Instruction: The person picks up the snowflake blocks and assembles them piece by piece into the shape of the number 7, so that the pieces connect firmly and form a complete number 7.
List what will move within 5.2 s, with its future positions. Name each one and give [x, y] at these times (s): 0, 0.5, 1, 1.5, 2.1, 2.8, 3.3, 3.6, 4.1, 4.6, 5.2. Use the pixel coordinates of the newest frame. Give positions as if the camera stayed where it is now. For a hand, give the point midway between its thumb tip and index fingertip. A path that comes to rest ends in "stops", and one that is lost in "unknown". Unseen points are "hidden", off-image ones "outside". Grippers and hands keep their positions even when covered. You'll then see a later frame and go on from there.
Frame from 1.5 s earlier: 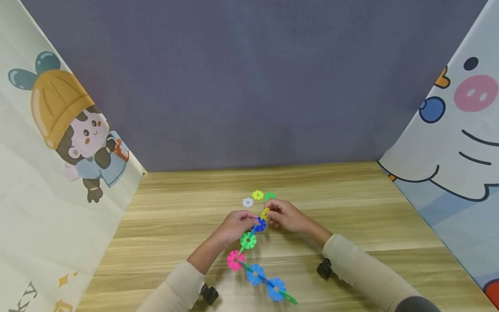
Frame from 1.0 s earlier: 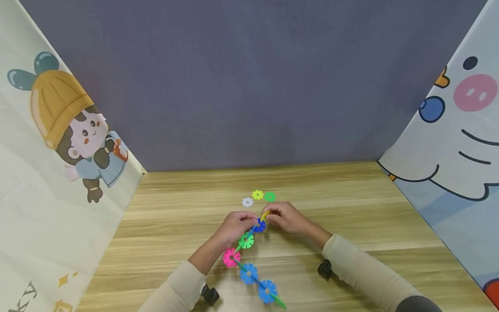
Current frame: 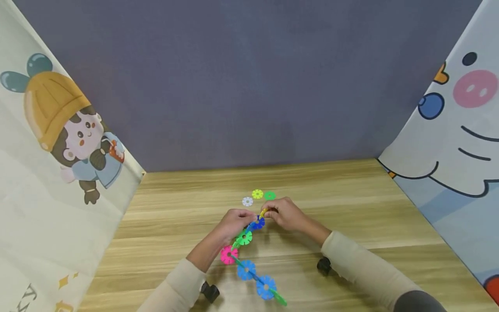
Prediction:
multicolored snowflake block chain: [244, 237] [246, 238] [245, 240] [244, 241] [245, 241] [225, 265] [221, 265] [222, 264] [223, 264] [225, 263] [227, 263]
green snowflake block: [269, 196] [269, 196] [269, 196] [269, 196] [269, 196] [269, 196] [268, 197] [268, 196] [270, 196] [274, 202] [275, 209]
right hand: [265, 218] [267, 218] [269, 219] [268, 222] [268, 222] [271, 202] [273, 196] [271, 197] [273, 197] [277, 201] [278, 209]

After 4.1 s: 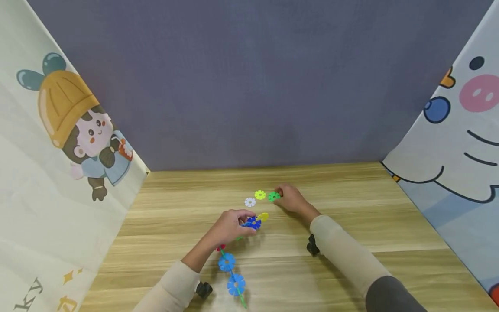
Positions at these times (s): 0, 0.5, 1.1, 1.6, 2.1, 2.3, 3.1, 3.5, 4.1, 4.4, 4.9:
green snowflake block: [274, 197] [277, 203] [278, 209] [279, 213] [277, 216] [277, 216] [277, 215] [276, 217] [279, 214] [277, 215] [272, 217]
right hand: [276, 198] [281, 201] [281, 209] [280, 211] [278, 215] [277, 215] [278, 214] [277, 216] [279, 213] [278, 213] [274, 215]

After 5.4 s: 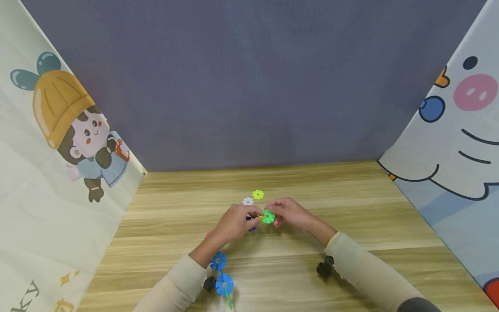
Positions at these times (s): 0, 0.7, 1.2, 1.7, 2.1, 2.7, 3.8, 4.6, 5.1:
golden yellow snowflake block: [260, 218] [252, 215] stops
green snowflake block: [268, 217] [259, 215] stops
lime yellow snowflake block: [258, 195] [258, 195] [257, 195] [258, 194] [263, 195] [265, 202] [270, 209] [268, 209] [266, 211]
left hand: [265, 221] [256, 220] [254, 219] [254, 219] [254, 220] [255, 221] [258, 219] stops
right hand: [270, 211] [264, 196] [261, 193] [260, 194] [265, 195] [267, 201] [272, 211] [268, 212] [266, 214]

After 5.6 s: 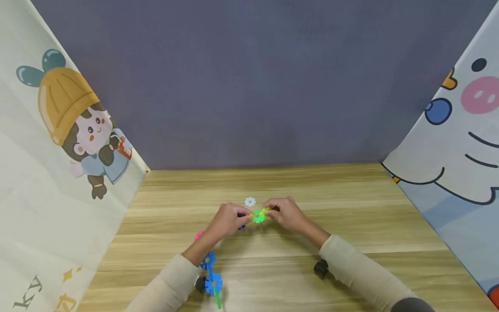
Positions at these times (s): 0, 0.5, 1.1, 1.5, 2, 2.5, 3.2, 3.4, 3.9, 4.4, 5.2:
white snowflake block: [249, 201] [249, 201] [249, 201] [249, 201] [249, 202] [255, 203] [273, 206] stops
right hand: [264, 213] [263, 213] [262, 202] [258, 199] [252, 202] [259, 204] [274, 204] stops

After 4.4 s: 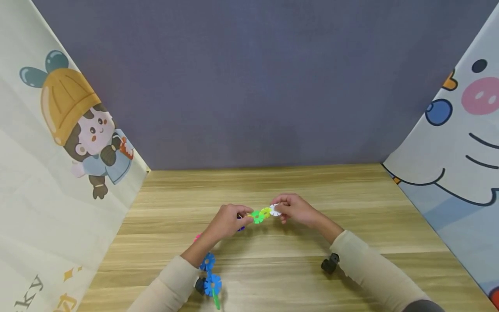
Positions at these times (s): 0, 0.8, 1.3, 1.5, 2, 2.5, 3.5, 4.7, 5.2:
multicolored snowflake block chain: [207, 262] [209, 262] [212, 263] [210, 261] [212, 262] [201, 217] [212, 215] stops
green snowflake block: [258, 217] [259, 216] [260, 214] [259, 214] [260, 214] [257, 209] [256, 210] [251, 205] [252, 206]
left hand: [255, 218] [257, 215] [257, 215] [258, 213] [262, 213] [259, 209] [265, 210] stops

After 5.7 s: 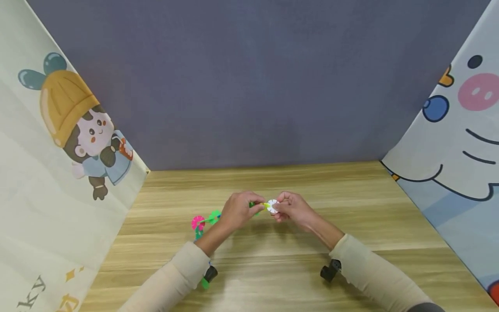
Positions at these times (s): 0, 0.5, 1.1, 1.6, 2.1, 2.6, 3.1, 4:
multicolored snowflake block chain: [214, 218] [213, 215] [215, 212] [241, 201] [233, 195] [240, 183] [246, 185] [266, 197]
golden yellow snowflake block: hidden hidden hidden [251, 200] [259, 193] [264, 185] [269, 193] [277, 220]
green snowflake block: [252, 205] [253, 203] [259, 204] [261, 200] [268, 193] [274, 188] [278, 197] [281, 229]
lime yellow snowflake block: [266, 205] [266, 205] [268, 200] [270, 198] [278, 192] [283, 188] [288, 201] [286, 240]
white snowflake block: [272, 206] [271, 206] [275, 200] [279, 199] [286, 193] [292, 192] [296, 205] [290, 250]
left hand: [268, 207] [269, 206] [266, 202] [249, 200] [224, 196] [220, 201] [222, 199] [243, 193]
right hand: [277, 207] [275, 206] [278, 201] [282, 199] [291, 194] [296, 192] [296, 204] [289, 240]

